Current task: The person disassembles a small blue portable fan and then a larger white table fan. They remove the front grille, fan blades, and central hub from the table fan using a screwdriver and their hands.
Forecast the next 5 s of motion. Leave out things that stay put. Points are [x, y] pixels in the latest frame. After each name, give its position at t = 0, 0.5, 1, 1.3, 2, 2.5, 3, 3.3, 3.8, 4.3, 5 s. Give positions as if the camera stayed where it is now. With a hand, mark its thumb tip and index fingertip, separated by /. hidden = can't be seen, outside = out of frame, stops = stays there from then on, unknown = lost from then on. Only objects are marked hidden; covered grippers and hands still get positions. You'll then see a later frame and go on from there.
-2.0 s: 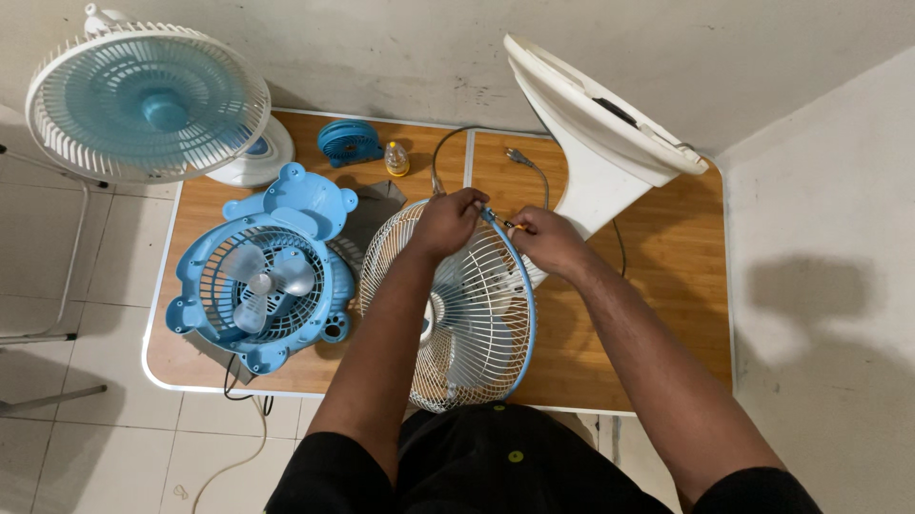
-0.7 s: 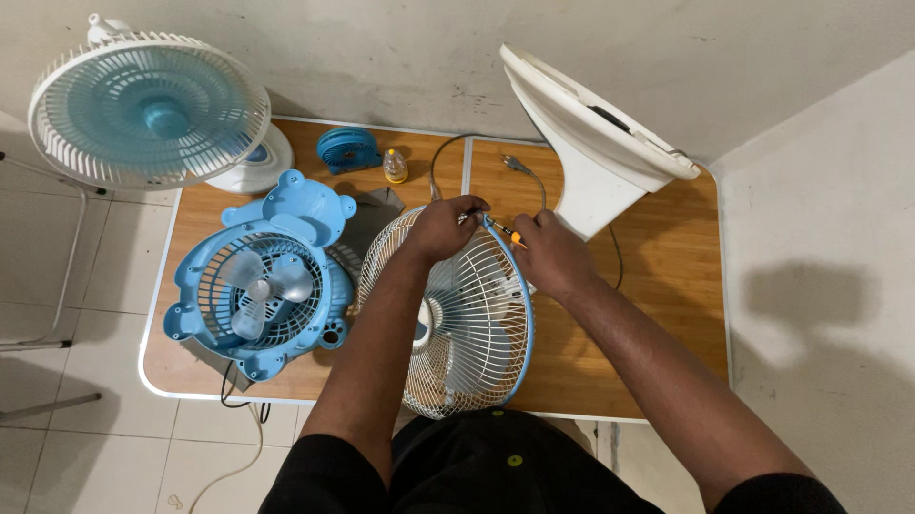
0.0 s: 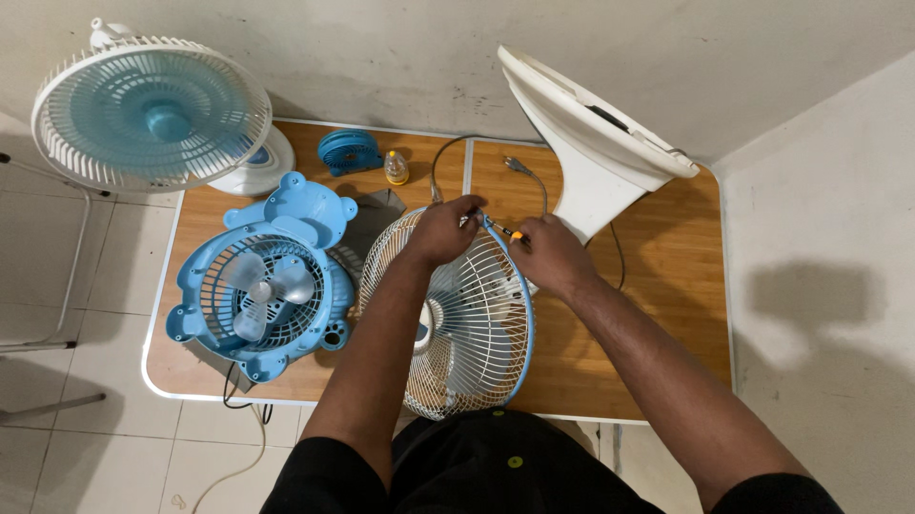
orange and black screwdriver: [515, 236] [516, 238] [512, 221] [511, 215] [508, 218] [508, 218] [516, 216] [515, 216] [521, 219] stops
large white table fan: [578, 218] [577, 218] [570, 222] [566, 223] [570, 223] [570, 222] [568, 217] [566, 213] [562, 204] [544, 195] [544, 189]
right hand: [515, 244]/[523, 241] [513, 246]/[515, 229] [493, 225]/[500, 239] [490, 227]/[496, 230] [493, 223]/[506, 236] [495, 227]/[507, 242] [498, 227]/[502, 228] [496, 226]/[501, 229] [499, 226]/[503, 228] stops

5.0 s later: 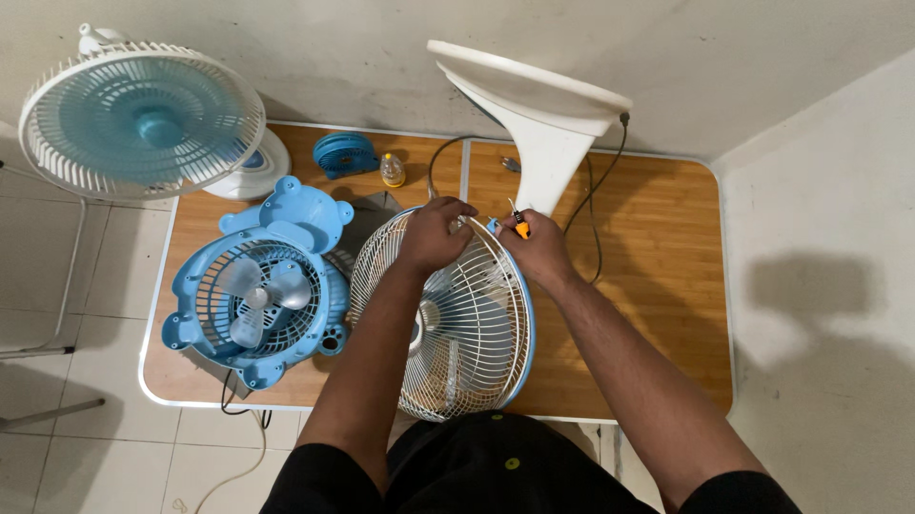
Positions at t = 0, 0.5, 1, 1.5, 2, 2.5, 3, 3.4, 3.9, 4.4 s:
orange and black screwdriver: [522, 227] [520, 228] [512, 228] [510, 226] [517, 209] [523, 202] [536, 204] [562, 189] [553, 213] [593, 187]
blue grille retaining ring: [532, 317] [528, 315] [526, 316] [526, 313] [516, 310] [532, 300] [552, 298] [572, 294] [567, 291] [576, 295]
large white table fan: [538, 198] [530, 202] [525, 208] [527, 225] stops
left hand: [468, 229]/[472, 213] [440, 230]/[429, 197] [425, 238]/[398, 217] [356, 268]/[355, 266] [359, 309]/[376, 320] [357, 331]/[356, 335] [355, 316]/[354, 314] [332, 298]/[340, 296] [321, 314]/[336, 318] [338, 303]/[352, 312]
right hand: [498, 230]/[506, 230] [497, 229]/[505, 231] [490, 231]/[491, 228] [487, 228]/[486, 228] [492, 208]/[491, 216] [496, 200]/[496, 205] [508, 205]/[511, 210] [538, 189]/[535, 196] [547, 182]/[543, 178] [560, 172]/[564, 168]

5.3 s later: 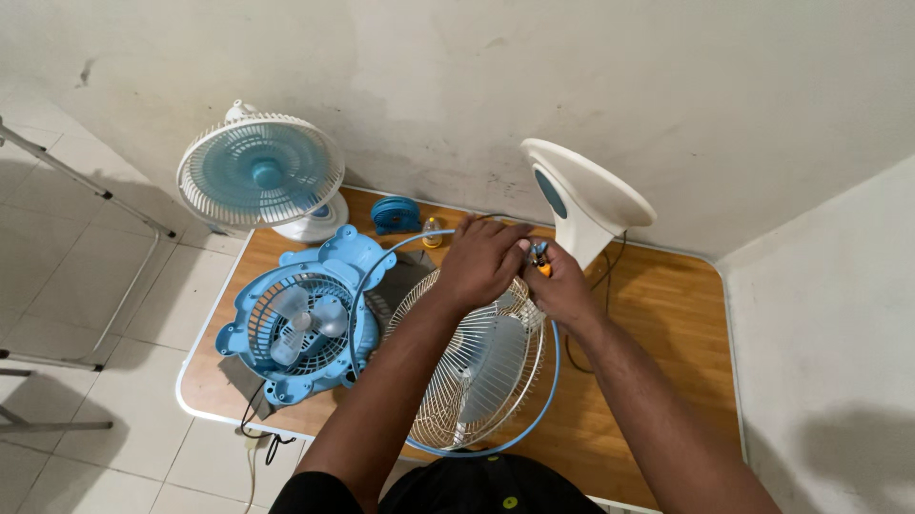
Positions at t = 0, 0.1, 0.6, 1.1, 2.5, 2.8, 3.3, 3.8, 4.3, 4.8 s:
orange and black screwdriver: [543, 266] [538, 273] [537, 288] [547, 286] [543, 285] [548, 286] [559, 330] [562, 338] [541, 350] [521, 340]
blue grille retaining ring: [556, 357] [554, 361] [559, 372] [560, 375] [560, 365] [556, 362] [557, 378] [553, 390] [565, 414] [557, 404]
large white table fan: [572, 248] [570, 253] [572, 274] [573, 270] [563, 276] stops
left hand: [524, 246]/[530, 228] [521, 249]/[526, 242] [511, 271]/[508, 269] [507, 262]/[504, 265] [502, 283]/[504, 266] [500, 287]/[506, 269] [512, 339]/[511, 316] [498, 349]/[496, 331] [486, 359]/[485, 339] [472, 356]/[471, 336]
right hand: [517, 258]/[514, 244] [513, 267]/[515, 252] [512, 290]/[526, 282] [520, 287]/[530, 284] [513, 288]/[522, 288] [526, 288]/[523, 283] [538, 328]/[538, 319] [539, 349]/[536, 328] [539, 360]/[535, 341] [524, 353]/[514, 333]

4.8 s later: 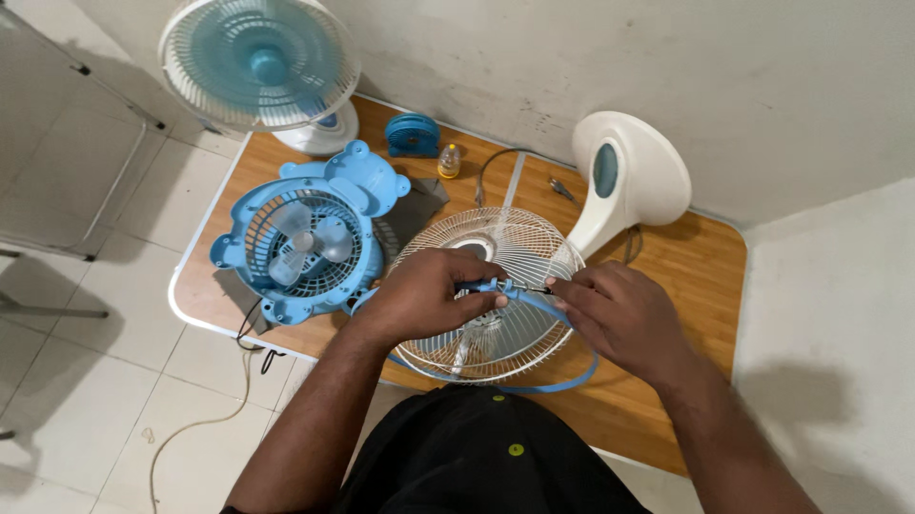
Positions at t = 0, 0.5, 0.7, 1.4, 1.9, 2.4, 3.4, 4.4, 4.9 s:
orange and black screwdriver: [558, 294] [542, 286] [535, 284] [535, 278] [541, 283] [539, 286] [541, 294] stops
blue grille retaining ring: [592, 366] [555, 341] [545, 338] [545, 334] [552, 337] [560, 336] [555, 341] stops
left hand: [505, 306]/[503, 285] [466, 307]/[467, 281] [464, 308]/[464, 282] [461, 304]/[464, 276] [469, 302]/[474, 275] [470, 302]/[471, 281] [476, 309]/[478, 289] [482, 311]/[482, 291] [486, 309]/[480, 295]
right hand: [559, 308]/[551, 286] [532, 301]/[527, 279] [533, 299]/[526, 277] [535, 294]/[531, 268] [534, 298]/[533, 278] [530, 304]/[530, 282] [530, 308]/[531, 301] stops

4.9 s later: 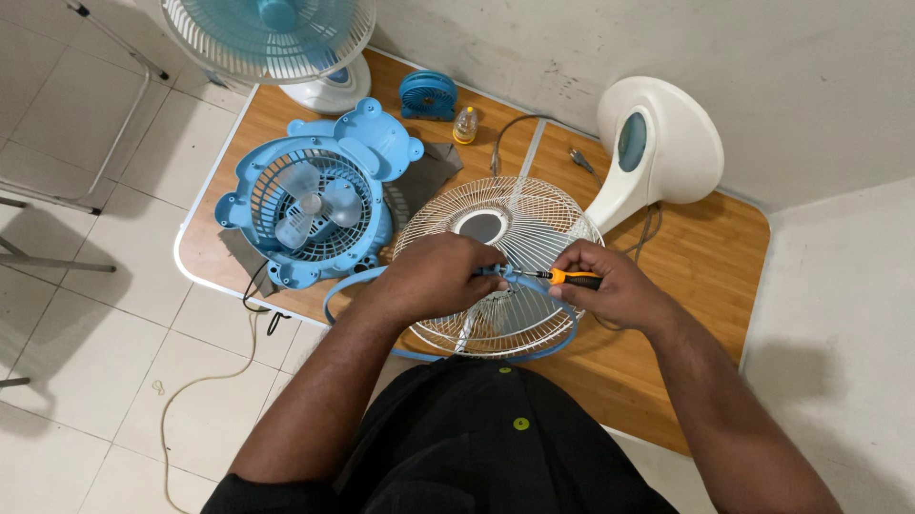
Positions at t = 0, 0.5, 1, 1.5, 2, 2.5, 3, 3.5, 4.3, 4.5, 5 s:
orange and black screwdriver: [566, 277] [565, 276] [562, 274] [564, 272] [567, 281] [610, 290] [764, 377] [809, 385] [704, 357] [693, 351] [665, 335]
blue grille retaining ring: [573, 323] [575, 324] [574, 322] [575, 322] [583, 326] [596, 348] [696, 412] [749, 446] [743, 376] [748, 381] [749, 368]
left hand: [505, 288]/[498, 274] [503, 285]/[500, 268] [505, 284]/[500, 265] [502, 284]/[499, 266] [509, 283]/[506, 268] [539, 277]/[536, 264] [543, 324]/[542, 302] [641, 313]/[649, 300] [605, 287]/[604, 278] [617, 296]/[612, 289] [646, 349]/[654, 315]
right hand: [554, 292]/[551, 275] [552, 289]/[546, 280] [555, 287]/[546, 275] [551, 287]/[547, 274] [552, 294]/[554, 285] [575, 297]/[595, 297] [714, 355]/[731, 376] [780, 373]/[787, 382] [692, 358]/[705, 364] [679, 350]/[691, 360] [647, 330]/[644, 333]

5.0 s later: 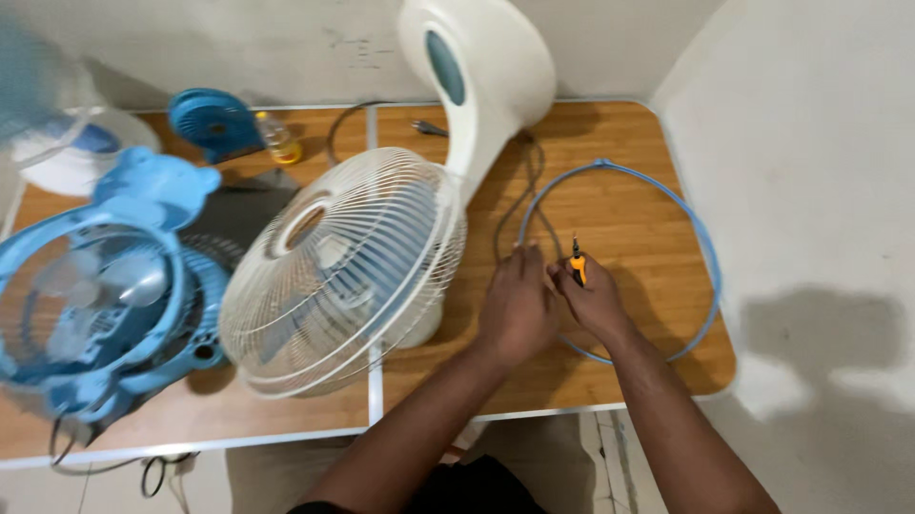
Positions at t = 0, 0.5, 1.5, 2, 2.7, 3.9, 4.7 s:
orange and black screwdriver: [578, 264] [462, 268] [420, 218] [432, 142] [433, 180] [737, 328] [746, 351]
white wire front grille: [337, 268] [336, 258] [322, 222] [330, 204] [348, 244] [554, 299] [589, 294]
left hand: [545, 288]/[534, 241] [321, 306]/[308, 264] [255, 305]/[216, 237] [209, 264]/[206, 230] [168, 311]/[186, 292] [457, 357]/[364, 276] [545, 277]/[508, 246]
right hand: [554, 268]/[555, 273] [429, 270]/[436, 239] [391, 256]/[406, 198] [391, 145]/[396, 155] [393, 195]/[406, 179] [706, 339]/[685, 313] [705, 349]/[708, 322]

